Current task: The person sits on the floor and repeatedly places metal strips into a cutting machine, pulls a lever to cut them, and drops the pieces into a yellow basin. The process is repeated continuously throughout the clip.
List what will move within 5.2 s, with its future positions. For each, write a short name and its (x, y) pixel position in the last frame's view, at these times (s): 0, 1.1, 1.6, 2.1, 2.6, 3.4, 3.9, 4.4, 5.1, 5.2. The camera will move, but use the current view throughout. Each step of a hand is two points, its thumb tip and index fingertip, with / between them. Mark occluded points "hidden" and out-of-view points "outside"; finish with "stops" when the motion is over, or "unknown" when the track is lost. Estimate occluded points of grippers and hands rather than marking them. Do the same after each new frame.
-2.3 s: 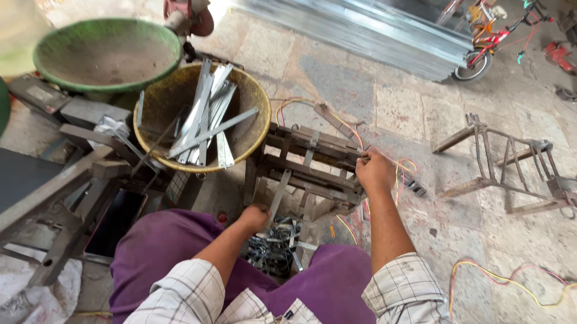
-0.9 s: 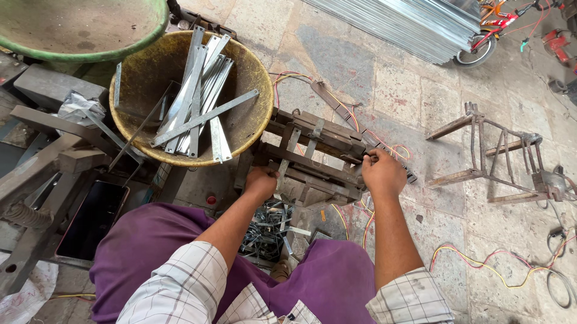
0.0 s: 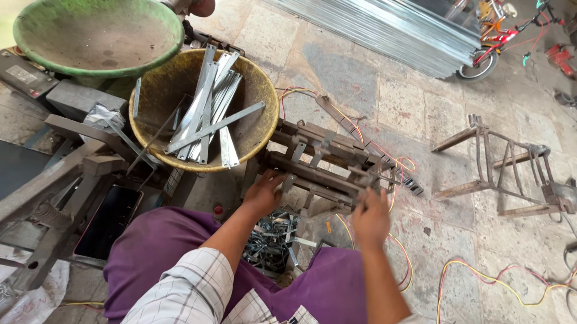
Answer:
flat metal strip: (216, 127) (219, 126) (247, 75) (268, 209) (270, 199) (291, 162) (291, 161) (284, 194) (288, 162) (282, 158)
metal machine lever: (368, 184) (367, 168) (369, 164) (367, 166) (371, 165) (371, 161) (362, 186) (368, 184) (373, 160) (373, 161)
left hand: (278, 192)/(285, 179) (241, 129)/(232, 123) (244, 109)/(243, 102) (270, 223)/(267, 215) (276, 193)/(272, 192) (286, 179)/(283, 180) (286, 176)/(283, 179) (281, 182)/(291, 170) (281, 183)/(280, 171) (273, 182)/(273, 174)
right hand: (363, 203)/(362, 195) (361, 171)/(366, 162) (363, 165)/(368, 158) (363, 168)/(367, 161) (367, 163)/(371, 157) (367, 162)/(371, 158) (353, 196)/(360, 185) (363, 199)/(367, 191) (371, 162)/(375, 158) (370, 161)/(374, 156)

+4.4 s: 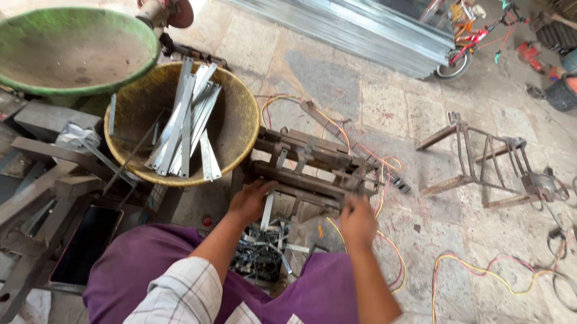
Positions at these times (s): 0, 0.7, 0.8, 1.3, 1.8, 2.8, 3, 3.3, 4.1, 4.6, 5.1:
flat metal strip: (269, 205) (271, 176) (265, 172) (266, 196) (274, 171) (274, 168) (272, 171) (277, 192) hidden hidden hidden
flat metal strip: hidden hidden hidden hidden hidden hidden hidden hidden (168, 122) (216, 88) (256, 225)
metal machine lever: (352, 191) (355, 166) (355, 167) (356, 168) (354, 168) (353, 189) (353, 174) stops
left hand: (264, 194)/(273, 181) (263, 196)/(261, 184) (254, 196)/(254, 187) (260, 213)/(263, 216) (267, 189)/(270, 193) (257, 193)/(263, 178) (266, 191)/(269, 182) (270, 213)/(268, 208) (190, 137)/(172, 126) (207, 129)/(201, 116) (254, 237)/(255, 235)
right hand: (348, 206)/(352, 198) (353, 168)/(357, 163) (352, 167)/(356, 162) (353, 168)/(357, 163) (350, 166)/(352, 164) (346, 213)/(346, 203) (349, 173)/(353, 164) (345, 172)/(348, 163) (346, 172)/(349, 164) stops

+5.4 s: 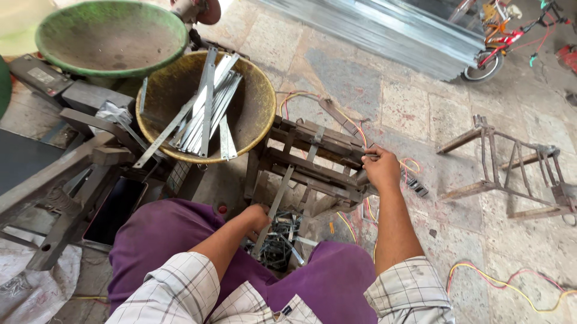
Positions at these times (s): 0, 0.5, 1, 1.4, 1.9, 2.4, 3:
flat metal strip: (273, 210) (271, 205) (273, 208) (270, 203) (262, 201) (271, 208) (252, 190)
left hand: (271, 220)/(272, 218) (266, 230)/(270, 223) (262, 231)/(263, 228) (263, 216)/(262, 211) (253, 211)/(254, 209) (263, 220)/(260, 219) (242, 203)/(244, 197)

